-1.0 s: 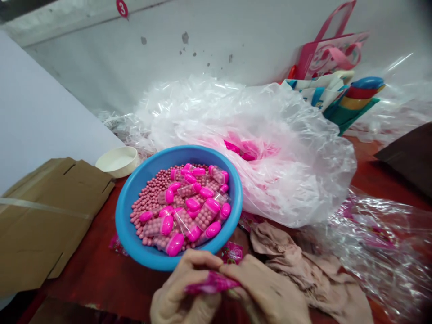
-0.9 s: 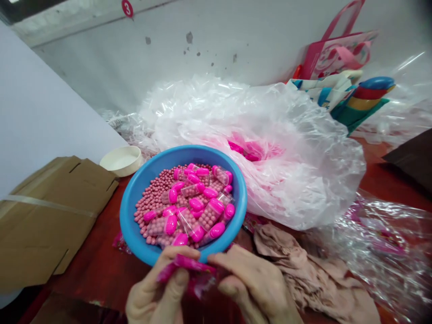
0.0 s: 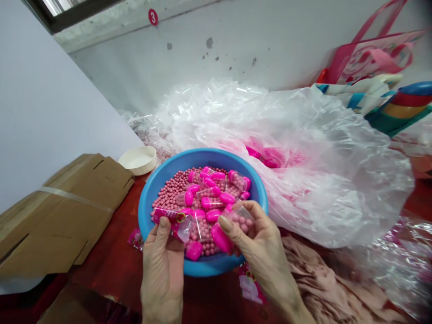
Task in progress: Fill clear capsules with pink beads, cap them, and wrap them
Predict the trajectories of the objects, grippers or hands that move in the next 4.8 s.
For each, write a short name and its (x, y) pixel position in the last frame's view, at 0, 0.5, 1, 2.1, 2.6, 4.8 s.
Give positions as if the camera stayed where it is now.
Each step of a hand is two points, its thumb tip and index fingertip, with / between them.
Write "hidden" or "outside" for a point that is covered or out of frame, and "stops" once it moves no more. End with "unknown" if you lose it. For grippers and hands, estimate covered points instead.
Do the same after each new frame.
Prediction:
pink printed wrapper sleeve: (173, 221) (192, 235) (204, 225) (210, 222) (215, 224) (199, 220)
bead-filled capsule with pink cap: (232, 229) (230, 234) (235, 232) (242, 234) (246, 234) hidden
left hand: (167, 211)/(172, 209) (194, 230)/(190, 228) (216, 229)/(210, 231) (216, 227)/(221, 242) (217, 236)/(218, 245) (177, 215)/(172, 211)
right hand: (220, 213)/(231, 212) (230, 220)/(234, 227) (239, 219)/(238, 224) (252, 227)/(247, 228) (259, 230)/(251, 234) unknown

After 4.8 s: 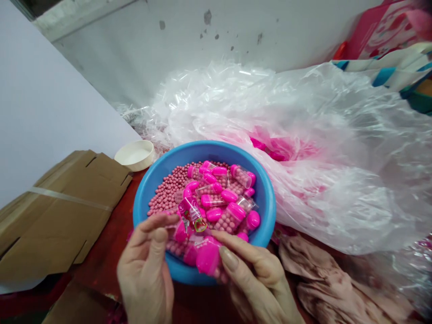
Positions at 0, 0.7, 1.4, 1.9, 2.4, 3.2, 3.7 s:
pink printed wrapper sleeve: (196, 225) (188, 250) (186, 246) (176, 232) (178, 241) (185, 238) (194, 243)
bead-filled capsule with pink cap: hidden (217, 275) (216, 263) (204, 240) (194, 221) hidden hidden
bead-filled capsule with pink cap: (240, 238) (240, 238) (240, 238) (235, 242) (218, 245) (232, 253) (236, 259)
left hand: (169, 221)/(165, 215) (182, 235)/(194, 248) (191, 254)/(197, 232) (181, 230)/(179, 226) (182, 231)/(185, 232) (189, 228)/(192, 222) (198, 230)/(199, 221)

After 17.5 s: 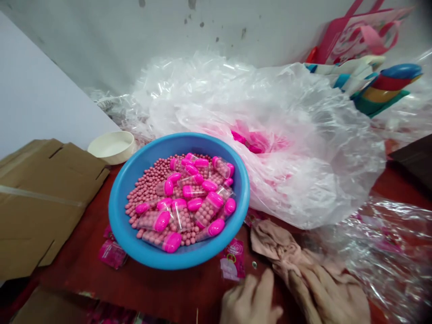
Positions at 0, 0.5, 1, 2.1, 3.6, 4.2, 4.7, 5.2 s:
pink printed wrapper sleeve: (232, 260) (232, 260) (232, 251) (244, 269) (193, 290) (150, 218) (156, 209) (168, 210)
bead-filled capsule with pink cap: (209, 209) (209, 209) (209, 209) (209, 209) (209, 209) (205, 208) (194, 223) (195, 236)
beige cloth rag: (304, 268) (307, 271) (316, 253) stops
left hand: (275, 297)/(278, 274) (227, 276)/(236, 264) (229, 256)/(225, 256) (235, 252)/(238, 253) (194, 281)/(188, 278) (155, 208)/(150, 206) (153, 196)/(152, 199) (163, 201)/(165, 202)
right hand: (299, 288)/(286, 269) (255, 265)/(249, 253) (238, 272)/(230, 262) (244, 265)/(246, 281) (230, 288)/(206, 271) (205, 212)/(200, 215) (192, 221)/(193, 219) (194, 232)/(193, 215)

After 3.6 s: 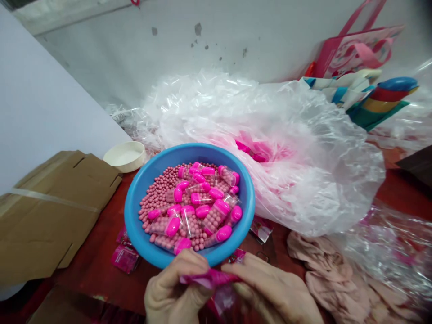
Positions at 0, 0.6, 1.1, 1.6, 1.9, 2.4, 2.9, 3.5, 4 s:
pink printed wrapper sleeve: (211, 282) (170, 221) (173, 214) (184, 215) (191, 208) (194, 213) (195, 209) (212, 207) (207, 217)
bead-filled capsule with pink cap: (216, 216) (213, 215) (204, 229) (206, 241) (209, 239) (211, 240) (211, 244) (219, 254) (217, 255)
left hand: (209, 277)/(203, 276) (172, 212)/(165, 212) (168, 202)/(167, 205) (178, 207)/(179, 208) (198, 211)/(185, 203) (210, 220)/(194, 211) (208, 224)/(197, 212) (216, 218)/(202, 210) (220, 234)/(210, 221)
right hand: (240, 288)/(218, 271) (213, 218)/(209, 221) (202, 227)/(203, 225) (205, 236)/(203, 220) (215, 234)/(212, 206) (215, 238)/(211, 202) (215, 235)/(207, 238) (227, 250)/(205, 244) (219, 257)/(213, 230)

